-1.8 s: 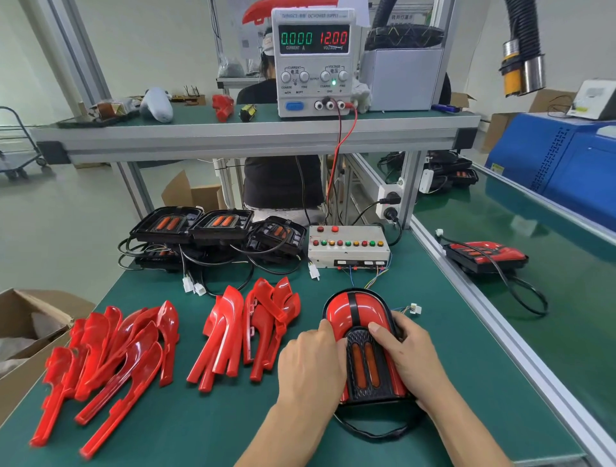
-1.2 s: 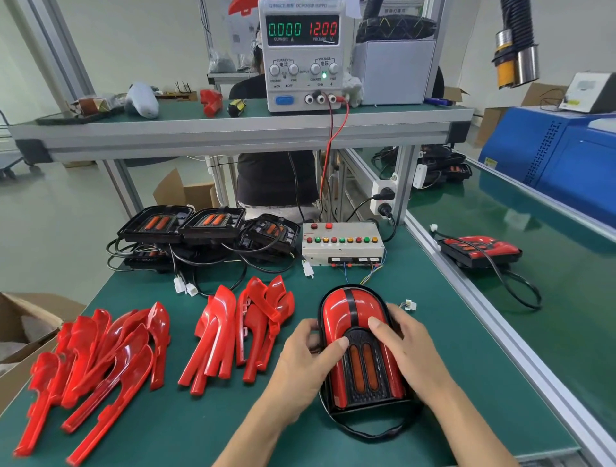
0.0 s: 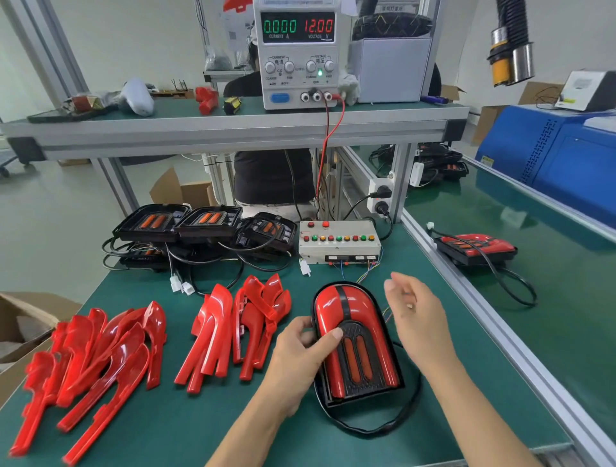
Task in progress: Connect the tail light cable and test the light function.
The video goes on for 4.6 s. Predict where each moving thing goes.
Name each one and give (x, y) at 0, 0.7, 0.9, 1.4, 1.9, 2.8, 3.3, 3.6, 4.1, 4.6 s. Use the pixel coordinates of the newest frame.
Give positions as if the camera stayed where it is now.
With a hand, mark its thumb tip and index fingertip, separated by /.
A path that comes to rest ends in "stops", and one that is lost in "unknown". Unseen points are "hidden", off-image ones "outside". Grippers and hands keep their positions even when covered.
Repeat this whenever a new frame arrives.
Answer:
red and black tail light with cable: (353, 343) (348, 309) (347, 310) (344, 314) (341, 316) (331, 316) (335, 314) (342, 312) (359, 313) (445, 330)
left hand: (341, 332)/(329, 325) (330, 299)/(323, 296) (333, 304)/(321, 296) (303, 273)/(319, 283) (306, 281)/(315, 283) (301, 281)/(312, 282) (323, 296)/(318, 282) (337, 310)/(328, 298) (341, 297)/(344, 284) (345, 326)/(326, 318)
right hand: (386, 285)/(387, 275) (347, 328)/(335, 350) (334, 335)/(324, 358) (333, 346)/(325, 352) (327, 351)/(321, 362) (326, 354)/(319, 367) (334, 355)/(325, 358) (339, 347)/(325, 344) (413, 331)/(411, 343) (460, 333)/(443, 351)

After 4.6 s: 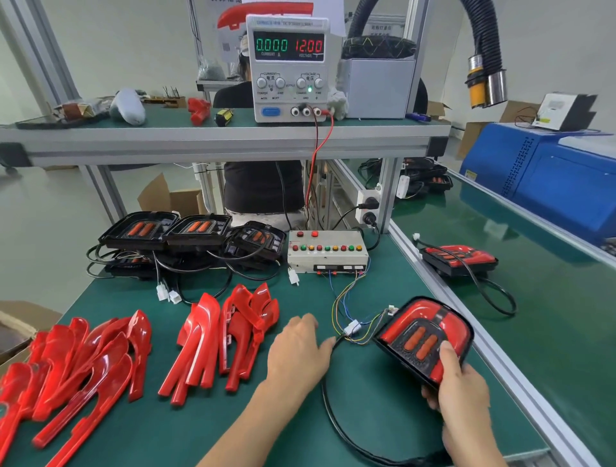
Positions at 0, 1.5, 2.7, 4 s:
red and black tail light with cable: (425, 339) (401, 302) stops
white test connector with colored wires: (392, 310) hidden (348, 276) (353, 288)
left hand: (332, 336)/(314, 328) (356, 303)/(361, 293) (335, 271)/(342, 275) (351, 291)/(353, 282)
right hand: (443, 343)/(427, 360) (388, 314)/(378, 317) (363, 278)/(356, 297) (359, 283)/(365, 304)

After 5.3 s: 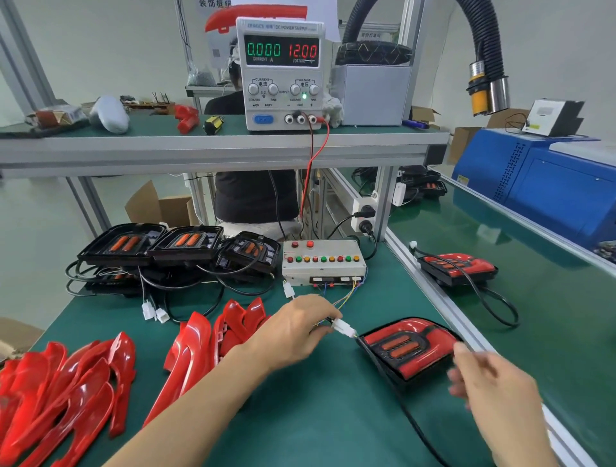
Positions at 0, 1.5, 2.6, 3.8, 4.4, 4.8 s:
red and black tail light with cable: (410, 348) (374, 312) stops
white test connector with colored wires: (337, 324) (316, 323) stops
left hand: (330, 322)/(337, 314) (301, 278)/(300, 257) (293, 281)/(296, 260) (297, 279)/(306, 253) (319, 276)/(332, 253) (328, 277)/(347, 250)
right hand: (453, 343)/(448, 365) (395, 340)/(390, 321) (395, 338)/(390, 318) (393, 342)/(387, 321) (395, 339)/(388, 318) (396, 337)/(390, 317)

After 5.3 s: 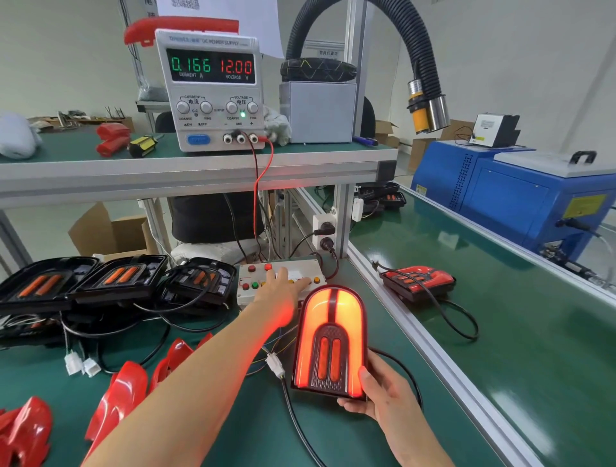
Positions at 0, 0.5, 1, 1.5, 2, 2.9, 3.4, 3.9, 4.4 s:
red and black tail light with cable: (330, 343) (331, 344) (338, 356) (336, 365) stops
white test connector with colored wires: (272, 360) (272, 360) (267, 363) (270, 363) (272, 370) (274, 393) (270, 395) (243, 417) (285, 408)
left hand: (278, 306)/(307, 274) (286, 299)/(303, 278) (261, 354)/(278, 345) (266, 354)/(276, 348) (271, 364)/(275, 360) (265, 379)/(270, 382) (259, 382)/(268, 376) (237, 403)/(248, 396) outside/(285, 447)
right hand: (354, 367)/(351, 344) (356, 369)/(349, 347) (363, 370)/(355, 361) (358, 367)/(368, 355) (272, 385)/(284, 378) (274, 389)/(293, 391) (284, 401)/(301, 397) (372, 389)/(374, 393) (360, 371)/(355, 383)

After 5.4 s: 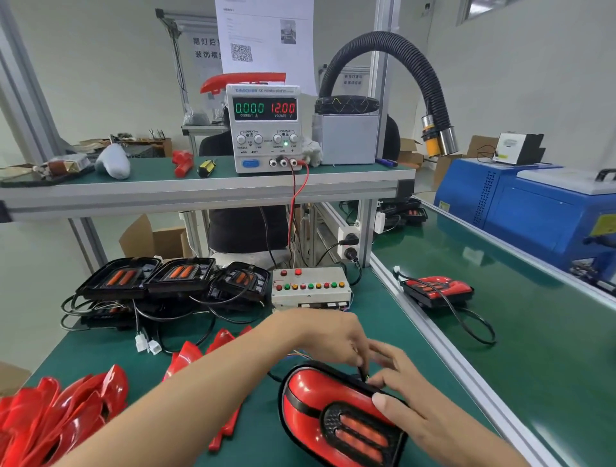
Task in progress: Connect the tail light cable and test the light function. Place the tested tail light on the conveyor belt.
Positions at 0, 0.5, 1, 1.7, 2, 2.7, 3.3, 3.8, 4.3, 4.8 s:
red and black tail light with cable: (345, 420) (409, 388) (536, 361) (512, 346) (505, 343) (470, 368) stops
black tail light housing with orange strips: (181, 275) (181, 275) (181, 275) (181, 275) (181, 275) (181, 275) (181, 275) (180, 280) (179, 286) (177, 298)
left hand: (355, 358)/(365, 370) (385, 268)/(388, 261) (335, 351)/(351, 350) (346, 398)/(364, 400) (337, 403)/(357, 406) (242, 419)/(259, 418) unknown
right hand: (371, 396)/(359, 396) (443, 382)/(426, 373) (568, 371)/(551, 369) (529, 364)/(512, 361) (524, 359)/(530, 382) (375, 379)/(372, 366) unknown

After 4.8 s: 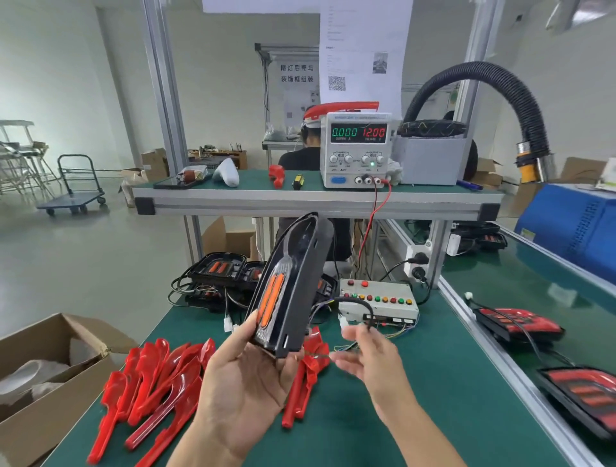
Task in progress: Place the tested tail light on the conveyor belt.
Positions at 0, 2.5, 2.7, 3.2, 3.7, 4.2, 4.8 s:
black tail light housing with orange strips: (291, 286) (385, 410) (386, 407) stops
curved red lens strip: hidden (370, 332) (431, 376) (406, 391) (404, 391) (403, 385) (403, 390)
left hand: (260, 320)/(301, 319) (368, 417)/(372, 428) (368, 416)/(370, 429) (366, 416)/(369, 426) (366, 417)/(370, 425) (367, 419)/(371, 422) (372, 415)/(373, 425)
right hand: (355, 328)/(342, 333) (365, 350)/(373, 368) (427, 394)/(439, 412) (401, 409)/(421, 425) (406, 442)/(423, 451) (409, 431)/(421, 435) (404, 435)/(418, 441)

